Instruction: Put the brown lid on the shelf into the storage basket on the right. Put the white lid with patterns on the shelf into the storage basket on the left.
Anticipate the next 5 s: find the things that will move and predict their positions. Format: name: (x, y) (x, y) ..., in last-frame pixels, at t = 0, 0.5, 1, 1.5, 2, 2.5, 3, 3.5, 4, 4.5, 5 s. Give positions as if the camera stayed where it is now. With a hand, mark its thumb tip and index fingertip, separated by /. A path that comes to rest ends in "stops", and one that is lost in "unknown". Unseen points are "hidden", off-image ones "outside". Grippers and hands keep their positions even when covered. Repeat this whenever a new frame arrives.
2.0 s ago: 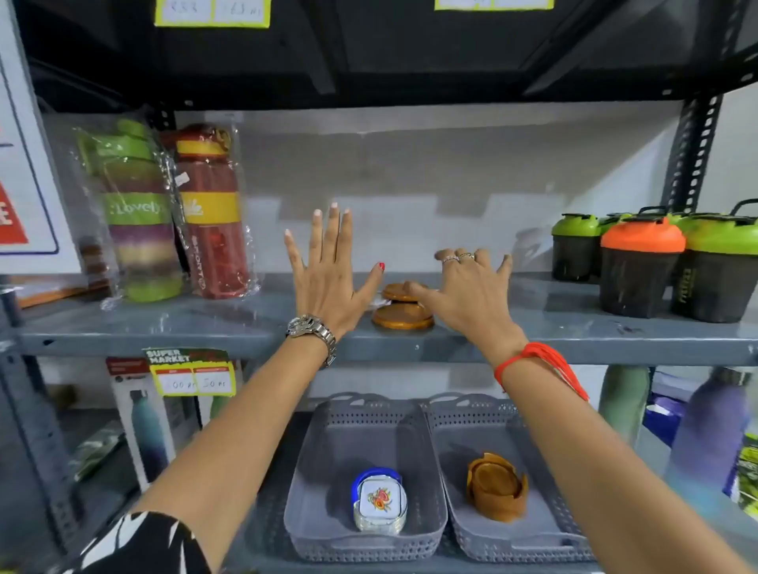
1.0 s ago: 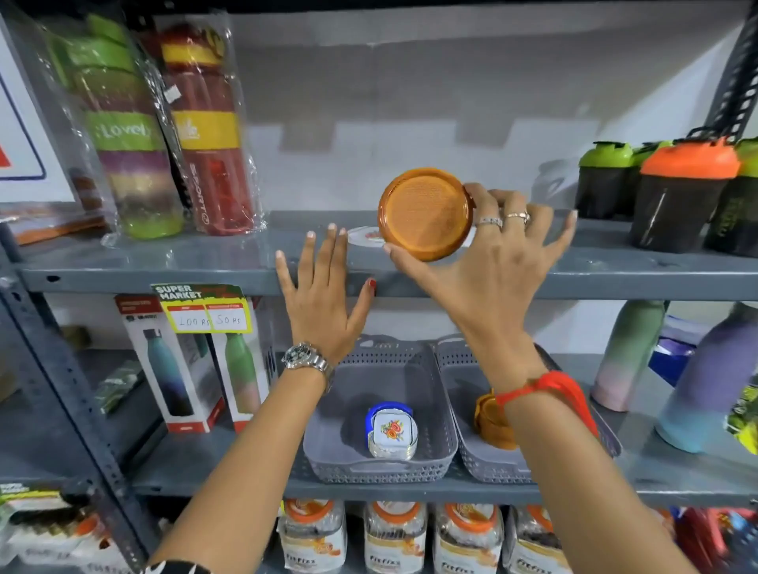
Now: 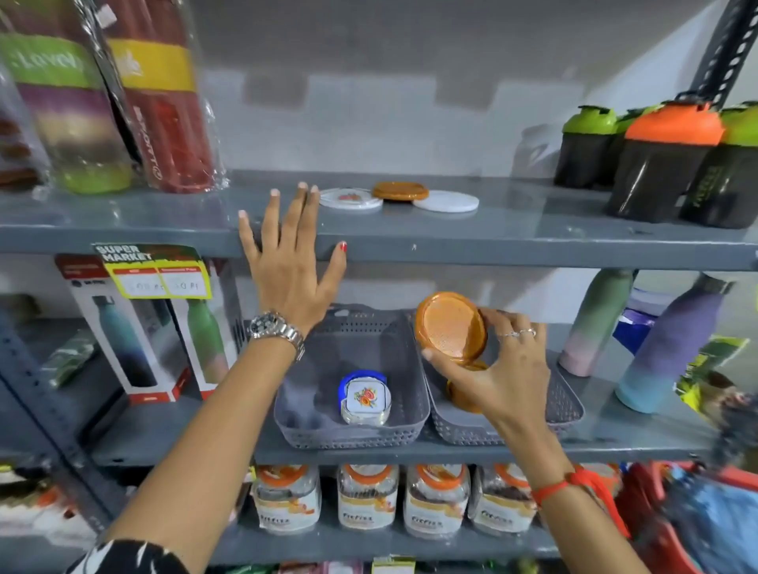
round brown lid: (450, 328) (468, 371) (469, 374) (469, 374) (469, 374) (469, 374) hidden hidden hidden hidden hidden
round brown lid: (400, 191) (400, 191) (400, 191) (400, 191) (398, 190) (386, 107) (406, 46) (420, 324) (475, 373) stops
right hand: (427, 350)/(475, 312) (458, 377)/(493, 378) (459, 356)/(485, 354) (383, 167)/(407, 159) (370, 196)/(411, 183) (339, 148)/(427, 76) (343, 146)/outside (391, 354)/(436, 308) (457, 371)/(500, 362) (464, 333)/(485, 328) (333, 191)/(384, 195)

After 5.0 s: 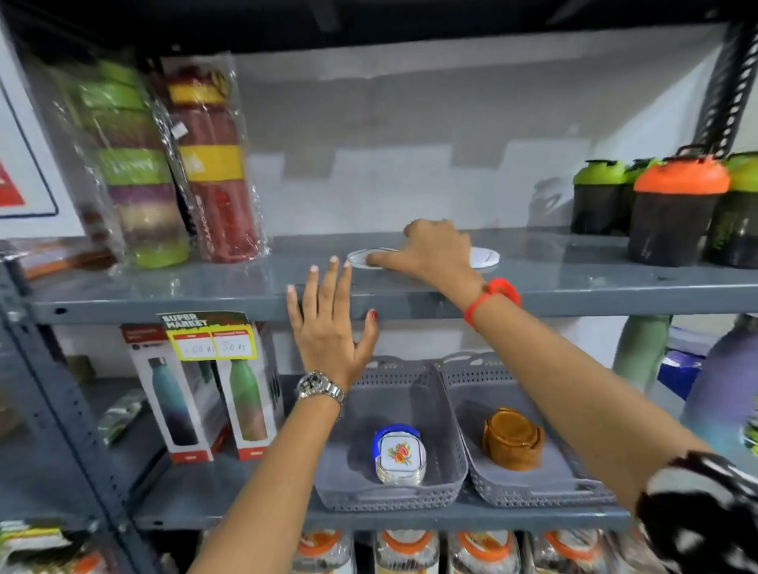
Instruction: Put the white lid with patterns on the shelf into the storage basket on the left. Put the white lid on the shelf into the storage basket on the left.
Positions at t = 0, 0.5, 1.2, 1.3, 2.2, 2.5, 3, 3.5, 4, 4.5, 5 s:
white lid with floral pattern: (373, 258) (372, 255) (400, 199) (400, 210) (396, 452) (394, 453) (393, 446) stops
white lid with plain back and floral front: (480, 257) (480, 257) (480, 257) (480, 257) (480, 257) (480, 257) (480, 257) (480, 257) (458, 253) (434, 205) (442, 189)
right hand: (363, 255)/(409, 255) (354, 261)/(394, 244) (356, 238)/(459, 157) (355, 251)/(455, 170) (382, 468)/(418, 445) (385, 474)/(418, 455) (384, 445)/(418, 425) (448, 245)/(456, 240) (437, 258)/(482, 248) (410, 237)/(477, 180) (433, 232)/(442, 196)

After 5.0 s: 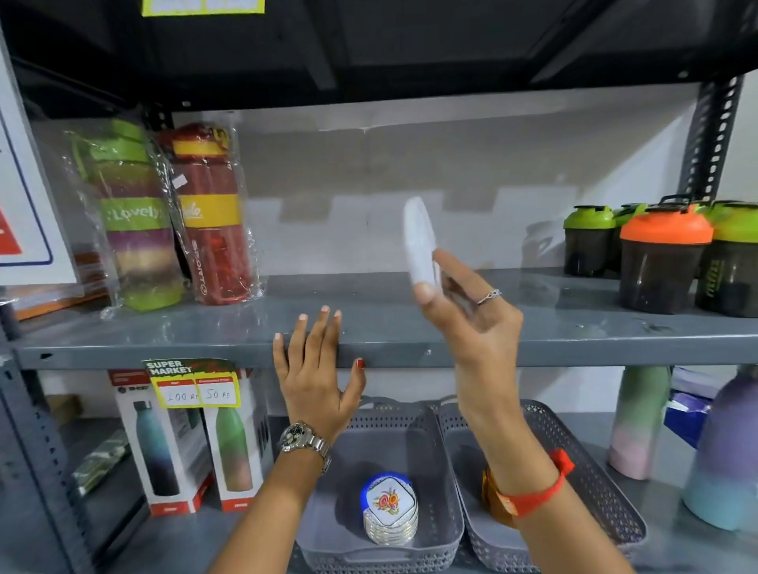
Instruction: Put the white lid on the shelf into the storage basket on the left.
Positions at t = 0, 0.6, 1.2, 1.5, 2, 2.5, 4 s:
white lid with plain back and floral front: (420, 249) (443, 313) (405, 486) (402, 504) (395, 509) (390, 512) (369, 487)
left hand: (356, 350)/(333, 307) (359, 348)/(333, 307) (354, 350)/(333, 312) (356, 349)/(333, 311) (356, 349)/(333, 311) (353, 365)/(319, 323) (399, 414)/(398, 417)
right hand: (410, 292)/(423, 252) (498, 307)/(423, 303) (420, 471)/(402, 489) (414, 497)/(382, 501) (403, 508)/(390, 505) (395, 518)/(395, 511) (448, 448)/(479, 433)

